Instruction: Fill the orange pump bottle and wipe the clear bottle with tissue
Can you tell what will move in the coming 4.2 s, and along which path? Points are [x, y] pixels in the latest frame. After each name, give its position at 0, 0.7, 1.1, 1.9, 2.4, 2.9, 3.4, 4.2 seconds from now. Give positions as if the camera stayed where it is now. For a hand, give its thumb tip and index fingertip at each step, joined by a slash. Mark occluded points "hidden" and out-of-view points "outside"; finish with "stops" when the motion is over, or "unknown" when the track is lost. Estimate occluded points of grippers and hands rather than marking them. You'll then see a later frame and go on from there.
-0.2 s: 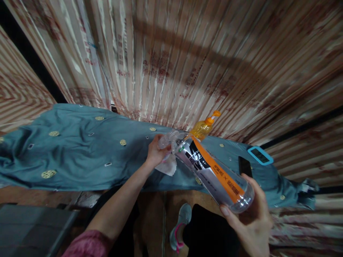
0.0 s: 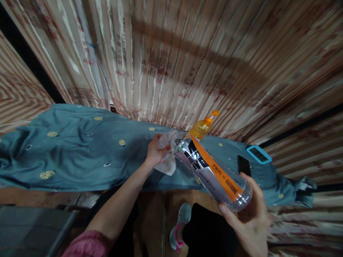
clear plastic bottle with orange and silver label: [212, 172] [211, 172] [212, 172] [208, 169] [204, 169] [201, 171] [201, 173] [198, 173]
right hand: [216, 199]/[242, 175] [216, 199]/[240, 175] [216, 199]/[241, 175] [215, 199]/[239, 176] [210, 199]/[236, 177] [207, 203]/[234, 180] [204, 204]/[230, 184] [199, 206]/[230, 186]

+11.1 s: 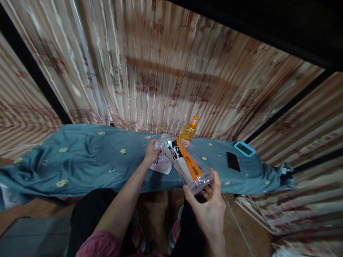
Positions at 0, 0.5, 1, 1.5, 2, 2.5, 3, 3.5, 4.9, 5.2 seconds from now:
clear plastic bottle with orange and silver label: [186, 163] [186, 163] [186, 164] [188, 166] [191, 169] [190, 167] [189, 164] stops
right hand: [186, 184]/[211, 169] [186, 184]/[211, 169] [186, 185]/[211, 169] [189, 184]/[214, 172] [190, 185]/[217, 173] [190, 183]/[216, 171] [190, 184]/[214, 168] [190, 181]/[214, 169] [190, 187]/[218, 170] [188, 183]/[217, 169]

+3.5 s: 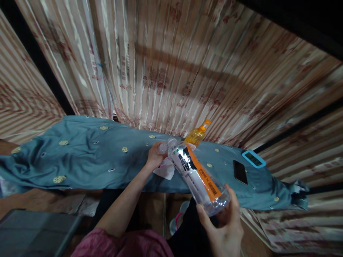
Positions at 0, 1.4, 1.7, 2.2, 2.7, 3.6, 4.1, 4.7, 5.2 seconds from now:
right hand: [199, 200]/[226, 186] [198, 205]/[231, 187] [197, 202]/[231, 187] [196, 207]/[230, 187] stops

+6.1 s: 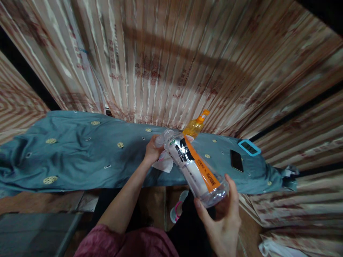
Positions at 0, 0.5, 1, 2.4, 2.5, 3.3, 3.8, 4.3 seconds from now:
right hand: [196, 196]/[226, 175] [196, 194]/[225, 174] [196, 195]/[226, 175] [199, 199]/[234, 179] [199, 198]/[232, 179] [197, 203]/[231, 179] [197, 201]/[230, 179] [198, 199]/[231, 180]

